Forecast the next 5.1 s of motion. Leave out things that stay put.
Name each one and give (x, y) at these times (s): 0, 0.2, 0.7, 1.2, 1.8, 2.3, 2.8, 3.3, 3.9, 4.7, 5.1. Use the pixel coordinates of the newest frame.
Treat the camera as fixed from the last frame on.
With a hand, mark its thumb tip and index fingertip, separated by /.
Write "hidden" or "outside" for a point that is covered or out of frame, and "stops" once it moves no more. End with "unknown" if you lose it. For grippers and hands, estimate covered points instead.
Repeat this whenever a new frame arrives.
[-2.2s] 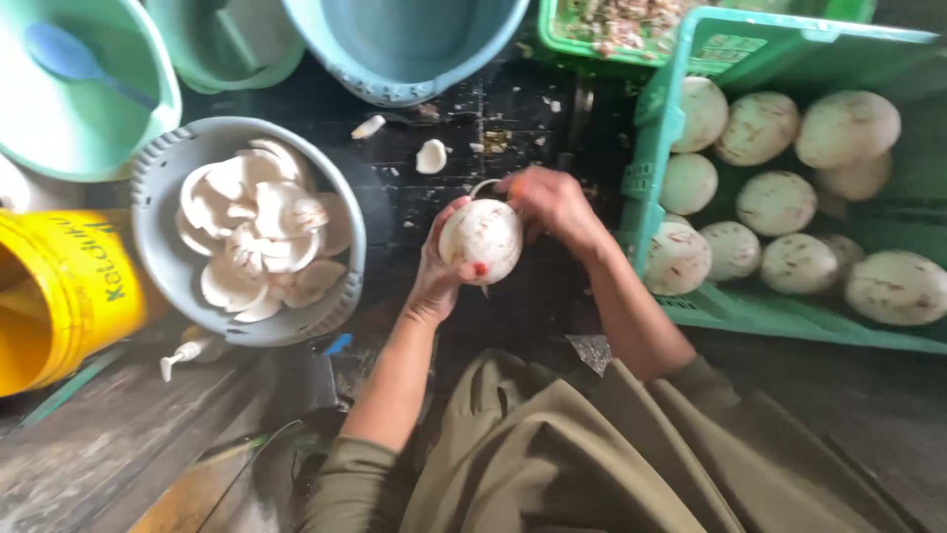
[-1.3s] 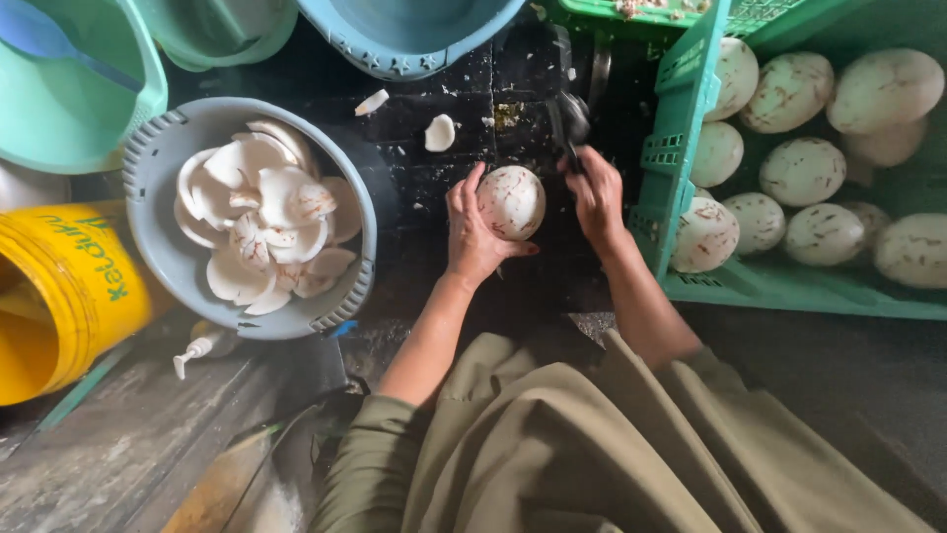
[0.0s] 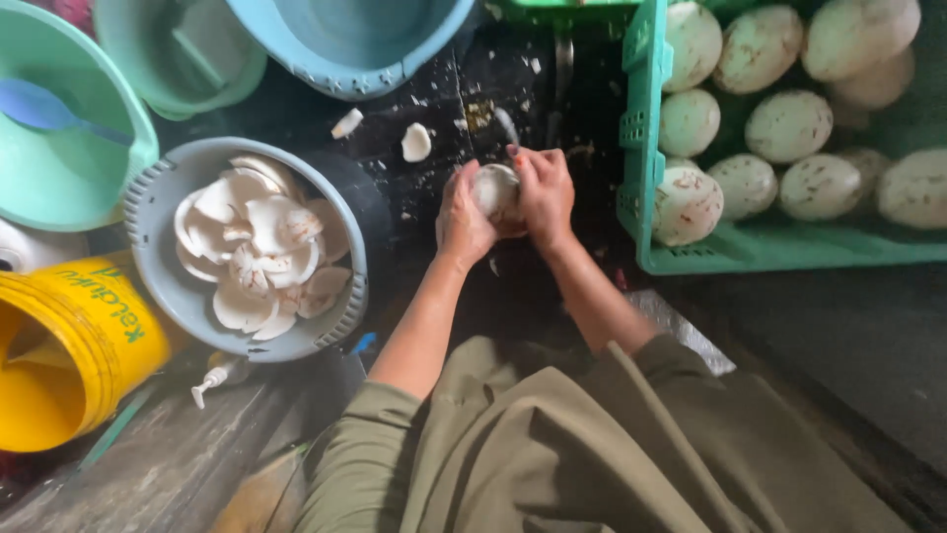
peeled white coconut: (493, 194) (496, 194) (490, 189) (495, 190) (494, 190) (483, 190) (480, 178) (490, 186) (490, 200) (478, 190) (486, 187)
metal peeler: (507, 133) (520, 156) (482, 173) (518, 163) (494, 126) (503, 147) (477, 134) (498, 124) (503, 137) (518, 169) (461, 174)
left hand: (510, 224)/(477, 162) (515, 229)/(482, 160) (511, 221)/(483, 163) (526, 230)/(481, 158) (506, 217)/(488, 155) (514, 226)/(460, 148) (494, 204)/(474, 149) (493, 219)/(486, 154) (487, 212)/(474, 168) (509, 225)/(465, 153) (494, 197)/(474, 154)
right hand: (521, 159)/(513, 150) (523, 151)/(512, 149) (492, 191)/(491, 180) (516, 171)/(516, 170) (498, 145)/(497, 142) (508, 167)/(506, 165) (496, 158)/(492, 152) (509, 153)/(506, 152) (509, 165)/(517, 160) (522, 188)/(519, 184) (479, 189)/(474, 177)

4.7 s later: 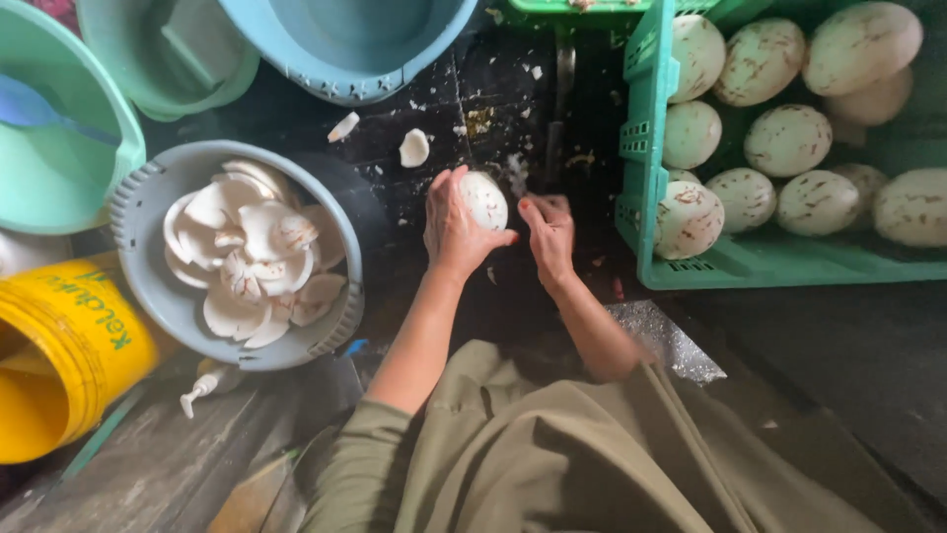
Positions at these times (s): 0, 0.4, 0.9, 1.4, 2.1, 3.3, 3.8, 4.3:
peeled white coconut: (478, 203) (486, 199) (479, 209) (483, 210) (484, 206) (477, 166) (486, 209) (462, 128)
metal peeler: (519, 182) (462, 188) (504, 166) (486, 155) (512, 163) (494, 112) (522, 193) (464, 77)
left hand: (509, 238)/(466, 165) (494, 209)/(475, 166) (505, 243)/(456, 177) (486, 239)/(471, 172) (511, 239)/(461, 179) (497, 202)/(460, 129) (512, 237)/(462, 177) (465, 158)/(445, 91)
right hand: (522, 201)/(519, 196) (480, 203)/(475, 191) (501, 184)/(499, 184) (497, 179)/(496, 180) (505, 174)/(501, 177) (489, 133)/(486, 125) (520, 193)/(513, 201) (478, 109)/(476, 94)

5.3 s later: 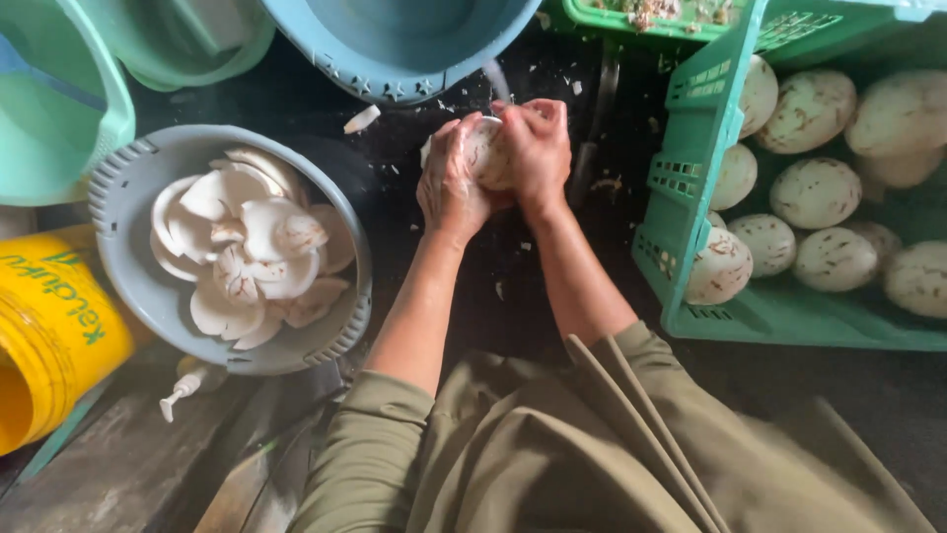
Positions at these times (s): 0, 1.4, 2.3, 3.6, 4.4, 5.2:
metal peeler: (499, 89) (517, 85) (500, 90) (517, 93) (534, 96) (521, 83)
left hand: (520, 196)/(479, 115) (500, 182)/(494, 111) (508, 174)/(492, 107) (518, 201)/(489, 102) (501, 184)/(511, 129) (517, 195)/(499, 112)
right hand: (502, 108)/(508, 104) (511, 110)/(509, 102) (505, 117)/(503, 116) (514, 115)/(515, 107) (529, 107)/(508, 113) (516, 102)/(510, 103)

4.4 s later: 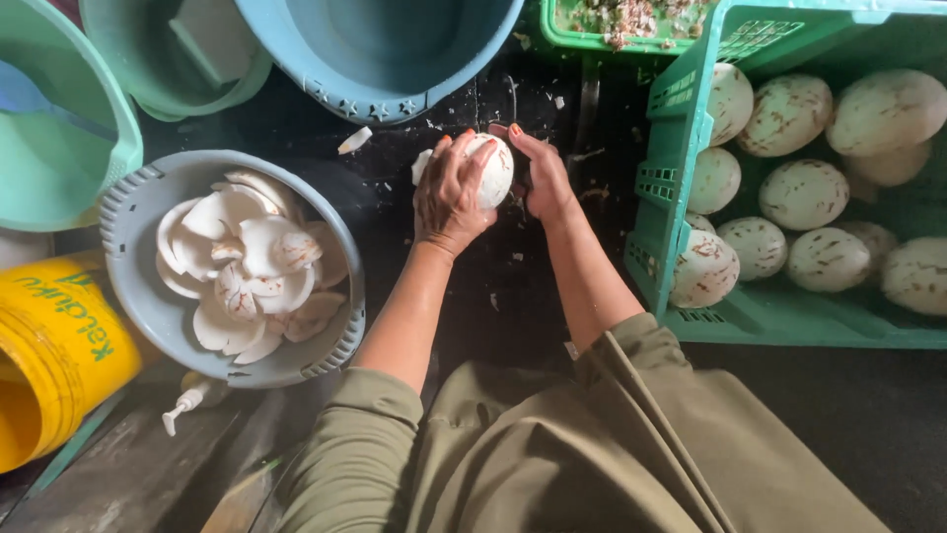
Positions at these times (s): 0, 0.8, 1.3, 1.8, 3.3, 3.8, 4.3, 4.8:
metal peeler: (513, 113) (499, 101) (499, 99) (518, 106) stops
left hand: (486, 197)/(491, 144) (501, 207)/(479, 129) stops

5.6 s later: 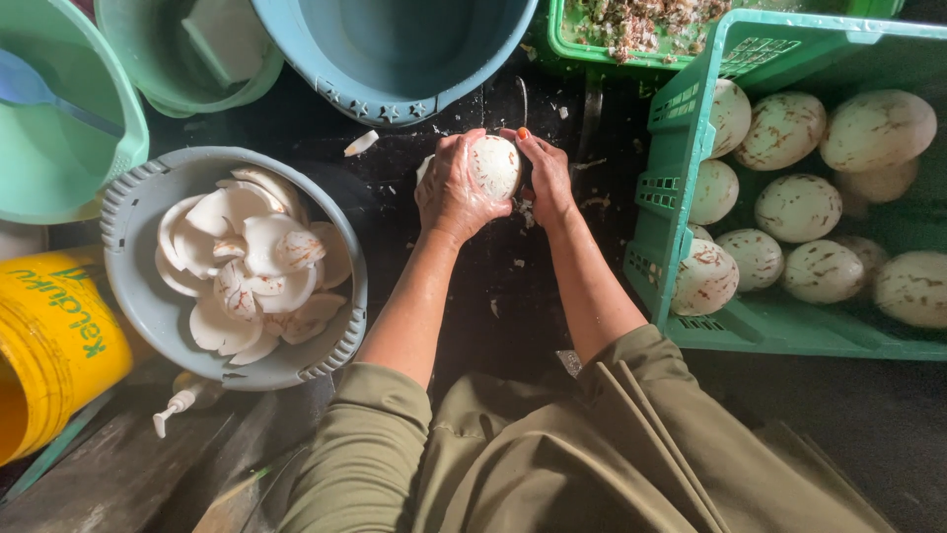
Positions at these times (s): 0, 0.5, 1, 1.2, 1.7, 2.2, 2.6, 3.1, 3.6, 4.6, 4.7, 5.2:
metal peeler: (524, 111) (525, 112) (525, 111) (525, 111) (526, 110) (530, 107) (487, 110) (517, 108) (514, 133) (468, 157) (497, 116) (522, 133)
left hand: (509, 207)/(485, 134) (509, 207)/(485, 133) (508, 208)/(484, 134) (508, 208)/(484, 134) (508, 207)/(484, 133) (506, 206)/(484, 132) (505, 203)/(485, 131) (505, 224)/(489, 146) (503, 214)/(463, 134) (495, 209)/(478, 154) (489, 206)/(483, 147) (489, 185)/(487, 129)
right hand: (517, 125)/(505, 131) (517, 125)/(504, 131) (519, 127)/(505, 132) (518, 126)/(504, 131) (518, 126)/(504, 131) (529, 122)/(521, 120) (490, 132)/(510, 121) (511, 123)/(505, 124) (511, 153)/(501, 148) (470, 172)/(470, 151) (505, 135)/(508, 131) (524, 164)/(526, 147)

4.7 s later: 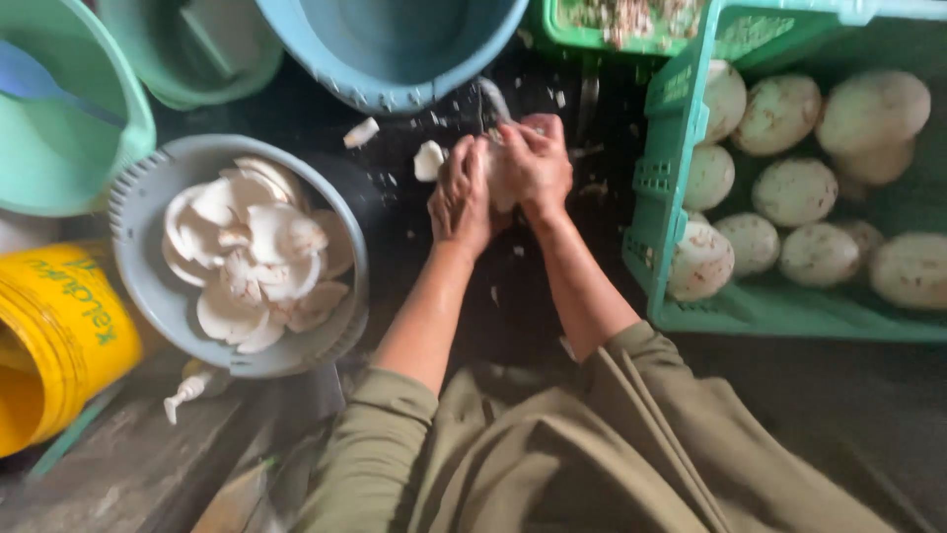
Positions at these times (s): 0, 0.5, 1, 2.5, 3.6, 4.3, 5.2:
peeled white coconut: (496, 175) (493, 166) (488, 171) (370, 16) outside stops
metal peeler: (496, 107) (520, 122) (568, 149) (633, 121) (631, 111) (786, 227) (794, 241)
left hand: (489, 196)/(482, 138) (488, 175)/(486, 119) (516, 164)/(467, 138) (414, 50)/outside (411, 41)/(406, 55) (577, 57)/(555, 14) (670, 300)/(688, 246)
right hand: (503, 125)/(506, 122) (523, 154)/(525, 137) (576, 165)/(585, 146) (652, 158)/(654, 122) (657, 152)/(652, 114) (777, 252)/(794, 240) (788, 260)/(808, 244)

